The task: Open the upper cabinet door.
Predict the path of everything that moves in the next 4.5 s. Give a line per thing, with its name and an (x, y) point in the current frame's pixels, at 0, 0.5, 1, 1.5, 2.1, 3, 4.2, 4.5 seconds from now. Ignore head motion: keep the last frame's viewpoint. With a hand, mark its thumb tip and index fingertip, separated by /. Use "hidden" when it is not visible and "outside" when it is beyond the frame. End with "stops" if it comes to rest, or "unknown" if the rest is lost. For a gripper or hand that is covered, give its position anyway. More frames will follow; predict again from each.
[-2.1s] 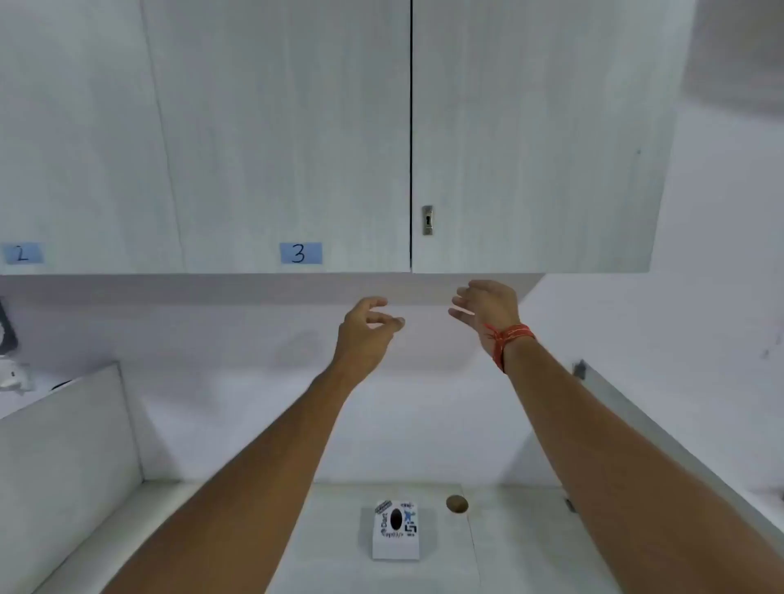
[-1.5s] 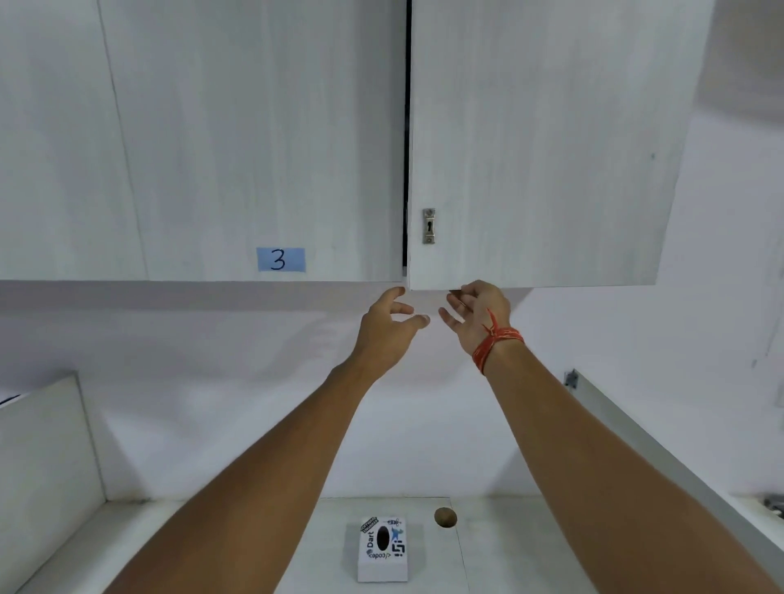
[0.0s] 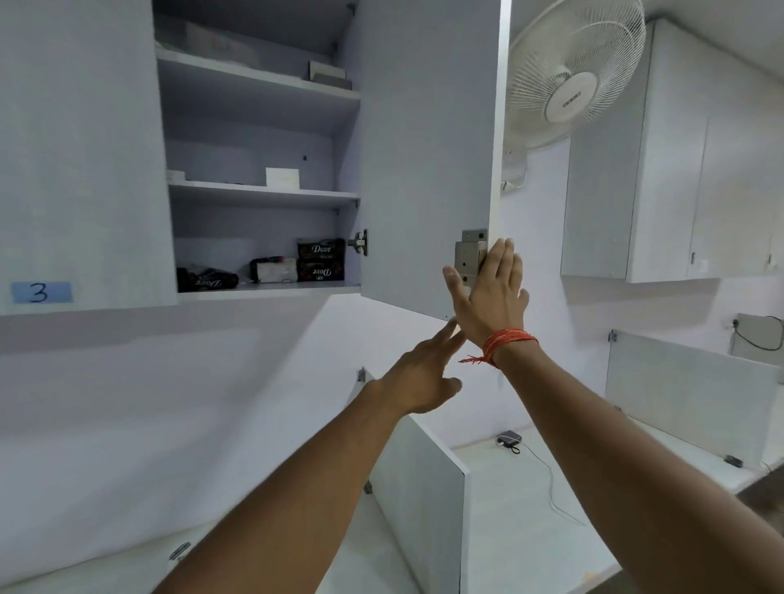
grey cabinet door with keyhole lock: (429, 153) (401, 199) stops
grey cabinet door with blue label 3: (74, 153) (74, 153) (74, 153) (74, 153) outside outside outside outside
left hand: (462, 379)/(472, 316) (340, 352)/(333, 306) (137, 317)/(126, 273) (105, 316)/(97, 273) (105, 330)/(85, 270) outside outside (87, 293)/(59, 262)
right hand: (447, 267)/(500, 239) (322, 259)/(350, 221) (179, 277)/(189, 269) (148, 272)/(154, 276) (125, 249)/(120, 254) outside outside (120, 260)/(138, 257)

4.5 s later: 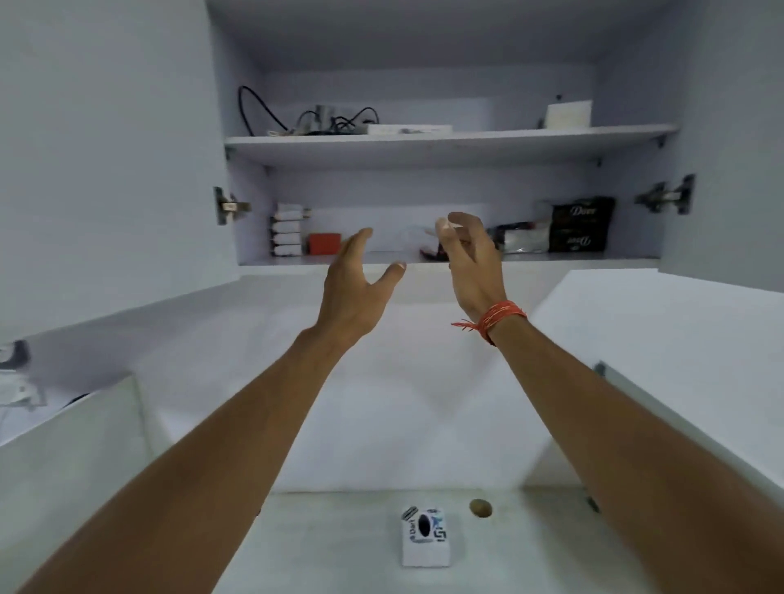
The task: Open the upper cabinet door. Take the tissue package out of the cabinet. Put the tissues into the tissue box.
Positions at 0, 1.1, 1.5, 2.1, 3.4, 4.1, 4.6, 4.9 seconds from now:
clear and black Dove tissue package: (435, 252) (428, 338) (429, 505) (439, 557) (353, 519) (360, 479) stops
white tissue box with stickers: (425, 535) (425, 535) (425, 535) (425, 535) (425, 535) (419, 532) (432, 531) (448, 530)
stack of white tissues: hidden (423, 344) (433, 508) (440, 581) outside outside stops
left hand: (404, 261)/(374, 228) (413, 377)/(396, 345) (409, 555)/(404, 510) outside/(415, 584) (331, 570)/(320, 590) (402, 525)/(385, 523) (424, 519)/(413, 509) (400, 535)/(399, 527)
right hand: (443, 223)/(446, 220) (449, 374)/(489, 335) (463, 501)/(493, 474) (460, 557)/(456, 544) outside (413, 527)/(422, 528) (434, 507)/(435, 532) (453, 511)/(440, 527)

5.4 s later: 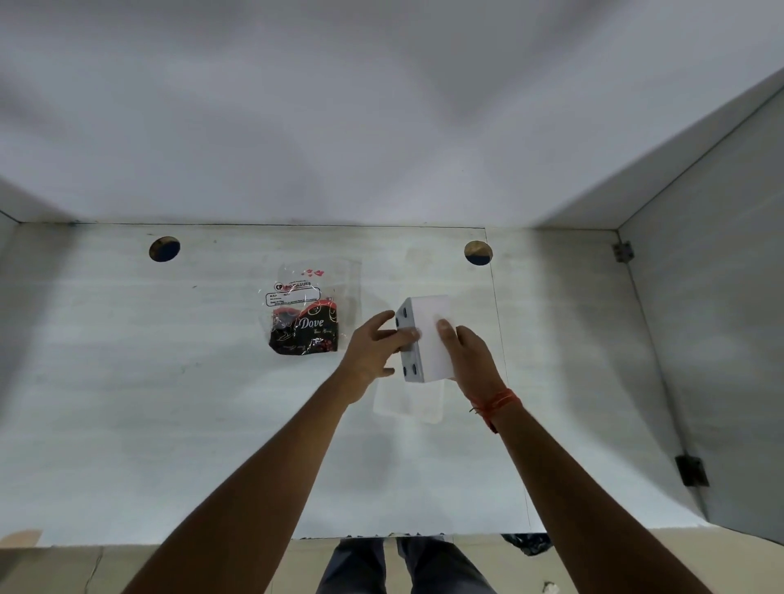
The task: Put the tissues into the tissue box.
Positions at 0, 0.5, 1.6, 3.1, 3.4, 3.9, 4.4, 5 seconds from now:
white tissue box with stickers: (430, 338) (433, 339) (478, 342) (416, 395) stops
grey square tissue box base with four feet: (409, 340) (385, 331) (329, 371) stops
left hand: (420, 329)/(402, 310) (385, 319)/(390, 312) (412, 396)/(382, 379) (410, 398)/(402, 383) (396, 376)/(391, 386) (397, 391)/(382, 380) (404, 407)/(391, 382) (405, 412)/(395, 383)
right hand: (439, 319)/(437, 347) (458, 316)/(440, 330) (516, 331)/(492, 340) (427, 394)/(451, 366) (441, 393)/(453, 359) (445, 377)/(444, 358) (442, 411)/(447, 391) (442, 429)/(442, 423)

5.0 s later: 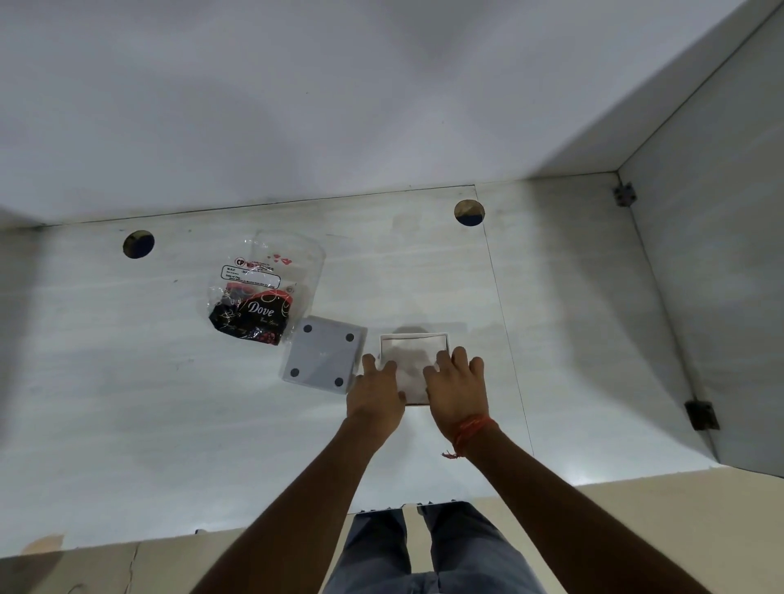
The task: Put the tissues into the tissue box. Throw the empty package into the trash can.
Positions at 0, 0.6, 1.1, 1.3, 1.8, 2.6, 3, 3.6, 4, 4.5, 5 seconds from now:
clear and black Dove tissue package: (260, 295) (260, 295) (260, 295) (260, 295) (260, 295) (260, 295) (260, 295) (260, 295) (260, 295) (260, 295) (297, 305)
white tissue box with stickers: (414, 369) (414, 369) (414, 369) (414, 369) (413, 371) (403, 351) (408, 345) (397, 258) stops
grey square tissue box base with four feet: (325, 354) (329, 348) (411, 341) (419, 364) (413, 369) (408, 376) hidden hidden hidden hidden hidden
left hand: (406, 388)/(393, 359) (360, 371)/(302, 339) (440, 367)/(383, 335) (396, 375)/(394, 363) (385, 376)/(381, 372) (359, 318)/(390, 353) (392, 327)/(379, 336) (370, 255)/(382, 254) (361, 246)/(351, 247) (206, 291)/(193, 288) (260, 327)/(252, 317)
right hand: (445, 401)/(444, 396) (416, 366)/(420, 357) (441, 338)/(440, 333) (449, 351)/(452, 347) (447, 355)/(447, 359) (449, 371)/(443, 348) (433, 325)/(429, 340) (418, 256)/(413, 245) (419, 249)/(433, 242) (279, 281)/(302, 296) (334, 288)/(334, 282)

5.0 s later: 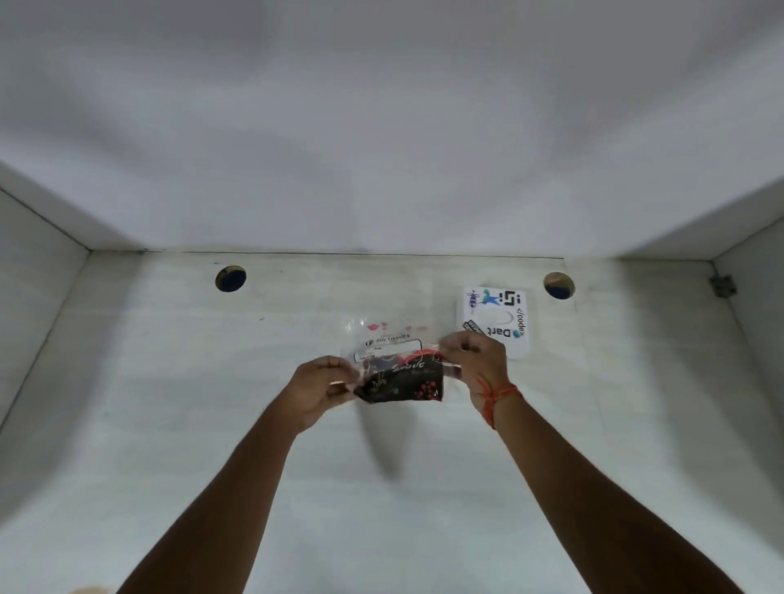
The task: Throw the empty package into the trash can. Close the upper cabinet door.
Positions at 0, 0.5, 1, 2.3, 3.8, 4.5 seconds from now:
clear and black Dove tissue package: (399, 365) outside outside (623, 563) hidden hidden
left hand: (358, 382)/(354, 372) (616, 562)/(593, 550) outside (618, 570)/(621, 558) unknown
right hand: (440, 351)/(440, 346) (663, 546)/(690, 564) outside (627, 593)/(632, 560) unknown

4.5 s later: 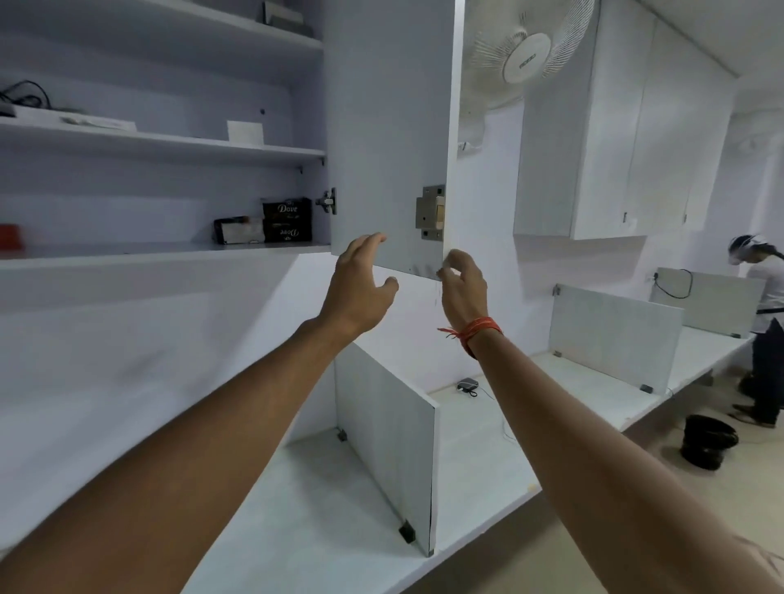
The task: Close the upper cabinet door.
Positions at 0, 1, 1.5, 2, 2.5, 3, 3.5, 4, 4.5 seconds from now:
grey cabinet door with keyhole lock: (390, 129) (211, 134) (216, 164) (225, 179) (19, 136) stops
left hand: (392, 277)/(383, 234) (176, 269)/(156, 224) (158, 275)/(144, 226) (159, 266)/(145, 228) outside unknown
right hand: (444, 273)/(440, 267) (188, 253)/(209, 214) (173, 252)/(191, 215) (169, 251)/(191, 219) (65, 318)/(100, 280) outside outside outside (125, 241)/(173, 211)

